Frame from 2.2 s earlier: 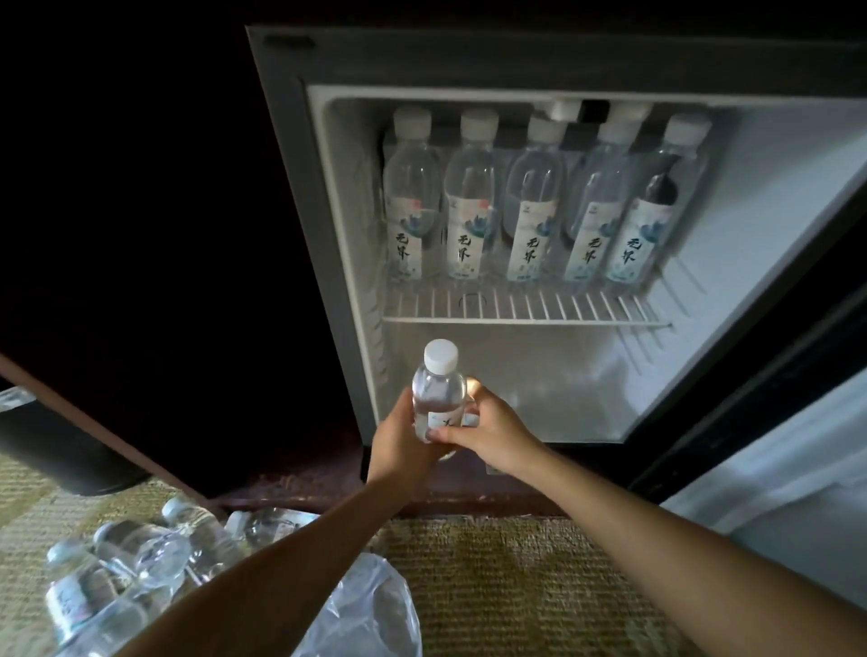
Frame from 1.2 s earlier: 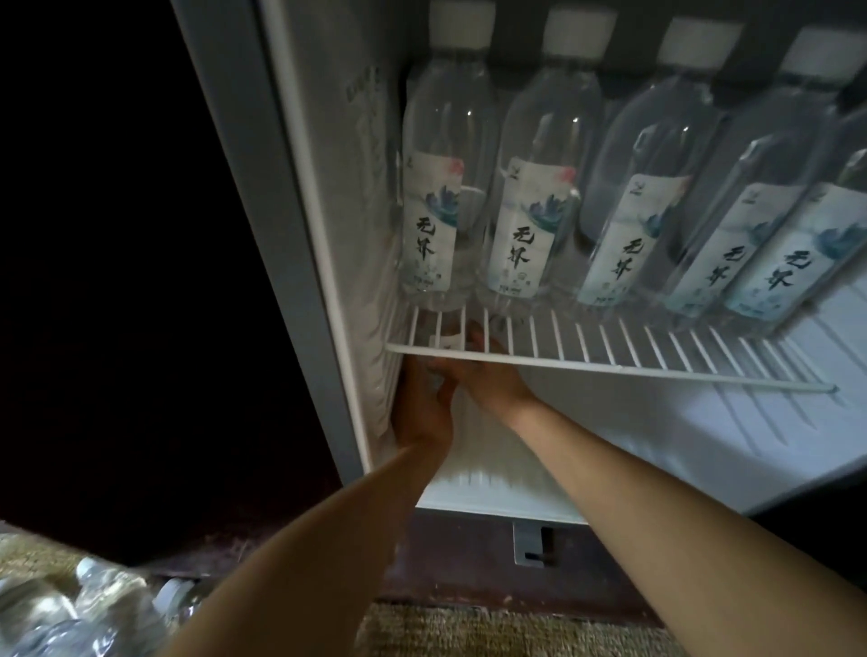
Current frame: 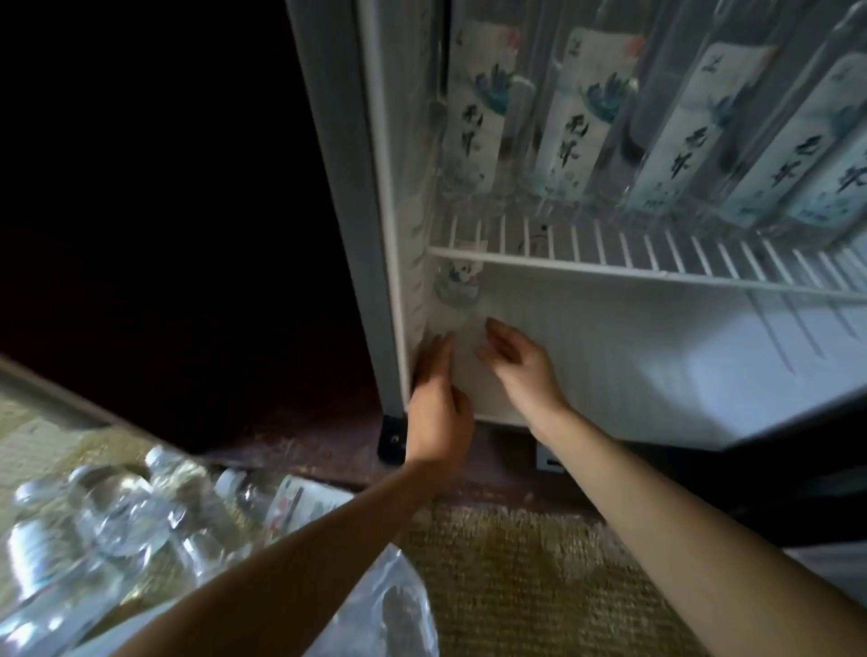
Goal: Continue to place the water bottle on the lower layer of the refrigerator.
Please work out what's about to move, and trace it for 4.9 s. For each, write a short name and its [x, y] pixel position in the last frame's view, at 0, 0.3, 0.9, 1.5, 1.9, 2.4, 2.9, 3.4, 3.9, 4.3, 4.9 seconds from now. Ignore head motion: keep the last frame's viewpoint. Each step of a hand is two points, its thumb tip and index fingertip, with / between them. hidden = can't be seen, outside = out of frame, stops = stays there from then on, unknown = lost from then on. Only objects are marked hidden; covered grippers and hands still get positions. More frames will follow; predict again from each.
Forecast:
clear water bottle with white cap: hidden hidden hidden hidden hidden outside [406, 578] [440, 564] [476, 492] [492, 389] [518, 345]
translucent plastic bag: [368, 616] [368, 616] [368, 616] outside outside outside outside [363, 591] stops
left hand: [449, 390]/[446, 331] [360, 533]/[397, 488] [310, 605]/[336, 583] outside/[303, 626] outside/[320, 653] outside outside/[317, 631] [429, 615]/[427, 521] [494, 541]/[481, 508] [513, 431]/[492, 399] [527, 404]/[508, 362]
right hand: [479, 351]/[488, 323] [454, 427]/[455, 398] outside outside outside outside [458, 600]/[487, 602] [473, 545]/[483, 566] [502, 433]/[485, 455] [486, 474]/[493, 414] [499, 400]/[526, 359]

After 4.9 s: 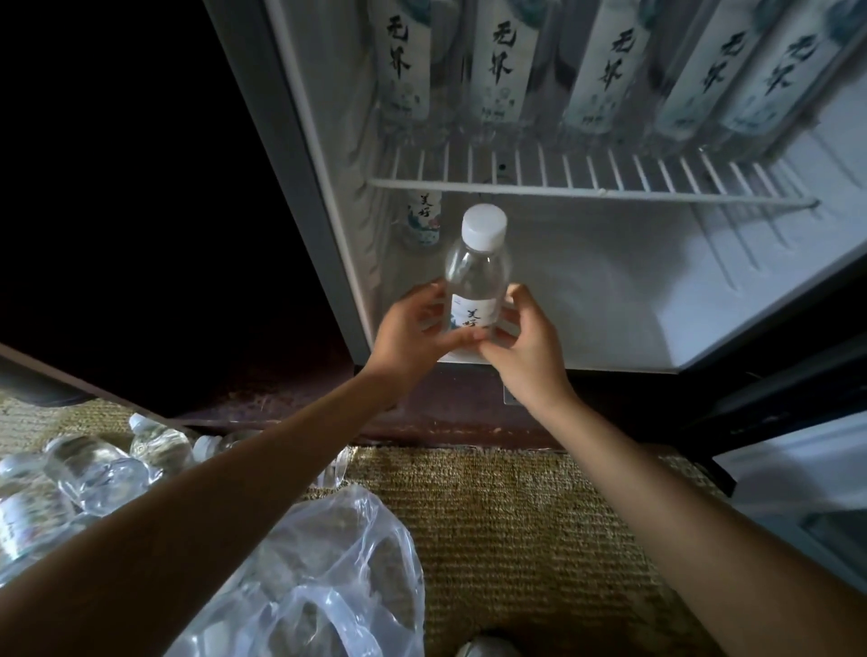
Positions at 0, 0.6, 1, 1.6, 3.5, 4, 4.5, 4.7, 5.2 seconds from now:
clear water bottle with white cap: [477, 282] [470, 225] [479, 206] [473, 212] stops
clear water bottle with white cap: hidden hidden hidden hidden hidden outside outside outside [337, 566]
translucent plastic bag: [318, 589] [318, 589] [318, 589] [318, 589] outside outside outside outside [340, 553]
left hand: [487, 337]/[468, 299] [473, 258]/[450, 267] [440, 260]/[448, 246] [424, 282]/[423, 254] [172, 621]/[221, 570] outside/[252, 631] outside/[247, 632] outside/[249, 623] [356, 592]/[329, 525]
right hand: [462, 337]/[485, 295] [464, 262]/[478, 234] [462, 244]/[476, 220] [453, 264]/[483, 236] outside outside outside [315, 643]/[354, 637] [331, 510]/[346, 531]

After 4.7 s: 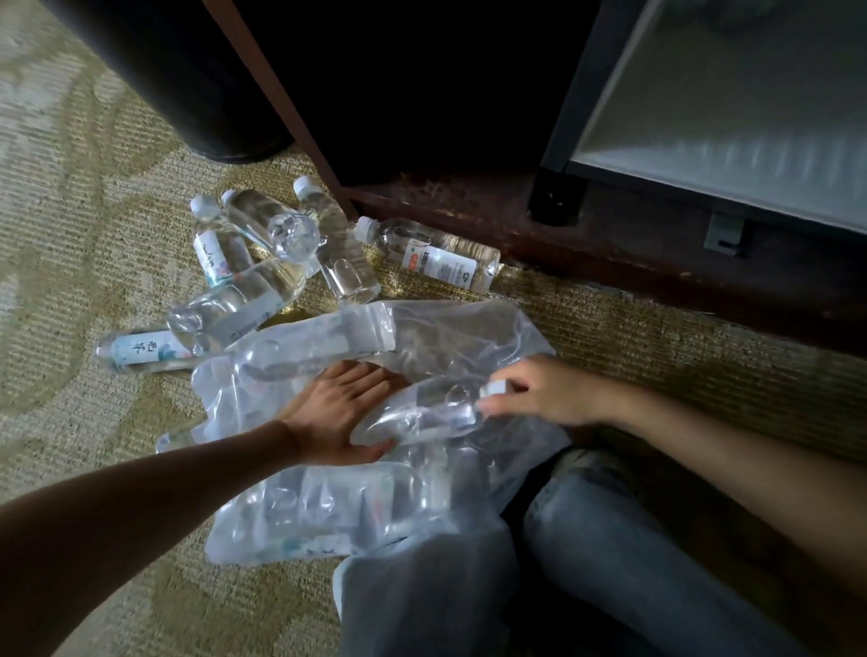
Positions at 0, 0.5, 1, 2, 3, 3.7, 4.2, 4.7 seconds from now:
clear water bottle with white cap: [427, 412] [482, 357] [495, 326] [710, 175] [810, 96] outside outside outside
translucent plastic bag: [375, 431] [460, 359] stops
left hand: [402, 430]/[403, 380] [501, 382]/[481, 323] [535, 285]/[509, 305] [865, 73]/[763, 128] [773, 201]/[825, 81] [827, 115]/[843, 4] [835, 67]/outside [737, 152]/[738, 77]
right hand: [475, 405]/[507, 411] [492, 308]/[497, 331] [528, 274]/[488, 311] [773, 173]/[729, 163] [799, 142]/[866, 78] [798, 55]/[846, 27] [812, 1]/outside [753, 112]/[767, 84]

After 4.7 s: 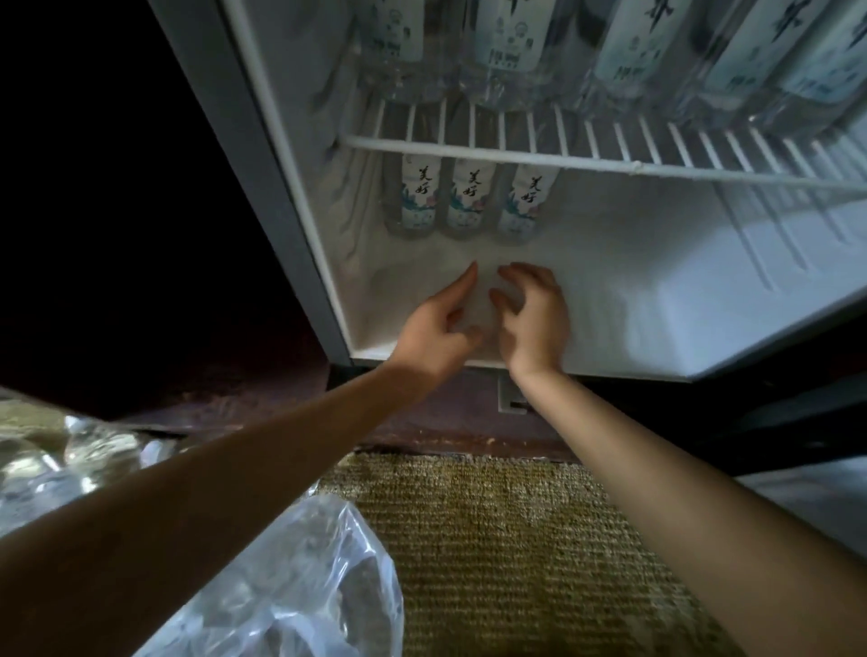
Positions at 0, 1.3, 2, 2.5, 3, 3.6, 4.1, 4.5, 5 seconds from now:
clear water bottle with white cap: hidden hidden outside [325, 609] [306, 592] [368, 568] [474, 555] [544, 416] [589, 286]
translucent plastic bag: [298, 589] outside outside outside outside stops
left hand: [484, 334]/[471, 273] outside outside outside/[253, 639] [335, 616]/[285, 578] [360, 549]/[374, 545] [487, 539]/[457, 522] [565, 460]/[554, 385] [604, 341]/[570, 255]
right hand: [497, 294]/[501, 271] outside outside [333, 490]/[342, 522] [285, 489]/[303, 522] [361, 496]/[357, 497] [487, 518]/[457, 500] [558, 404]/[538, 377] [588, 318]/[615, 244]

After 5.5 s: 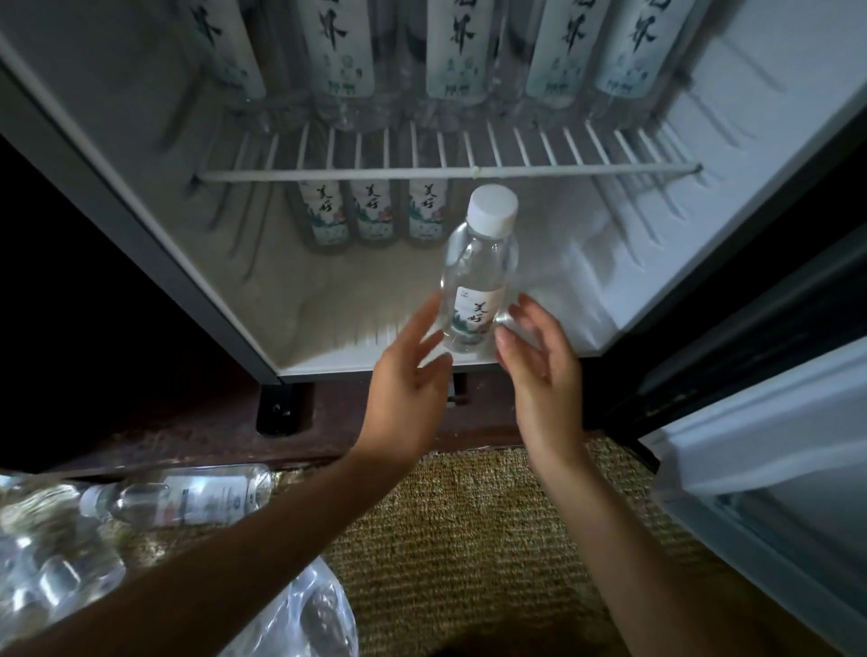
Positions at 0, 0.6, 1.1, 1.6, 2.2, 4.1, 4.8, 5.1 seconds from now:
clear water bottle with white cap: [478, 274] [488, 238] [487, 204] stops
translucent plastic bag: [298, 616] [298, 616] [298, 616] [298, 616] [298, 616] outside outside outside
left hand: [443, 362]/[443, 293] [475, 354]/[467, 259] [479, 282]/[462, 196] [475, 278]/[460, 221] [326, 435]/[357, 385] outside/[99, 637] outside/[81, 595] outside/[121, 602]
right hand: [494, 332]/[511, 295] [510, 292]/[510, 259] [499, 206]/[486, 210] [492, 212]/[470, 222] [365, 406]/[361, 358] unknown

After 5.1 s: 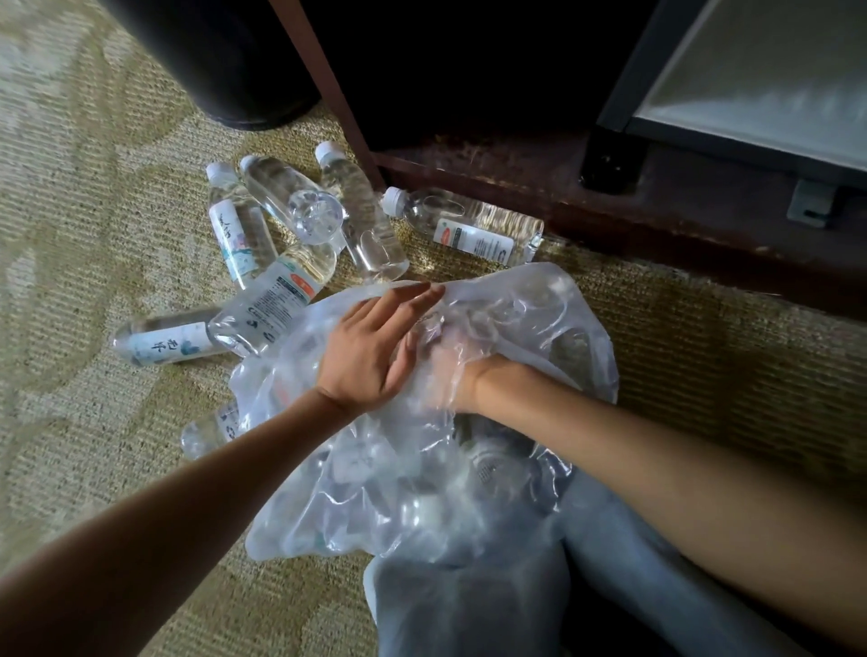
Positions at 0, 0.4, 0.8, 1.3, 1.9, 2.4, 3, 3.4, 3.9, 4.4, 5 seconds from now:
clear water bottle with white cap: hidden [490, 399] [565, 344] [570, 327] [603, 259] [658, 264] outside outside outside outside outside
translucent plastic bag: [423, 413] [426, 415] [421, 418] [553, 340] stops
left hand: [415, 323]/[435, 286] [443, 318]/[457, 283] [455, 299]/[465, 286] [569, 379]/[553, 291] [609, 317]/[575, 244] [669, 304]/[638, 229] outside outside outside outside outside
right hand: [398, 331]/[410, 308] [505, 451]/[526, 422] [578, 334]/[573, 300] [615, 252]/[592, 292] [662, 282]/[603, 299] [694, 313]/[646, 309] [752, 259]/[812, 192] outside outside outside outside

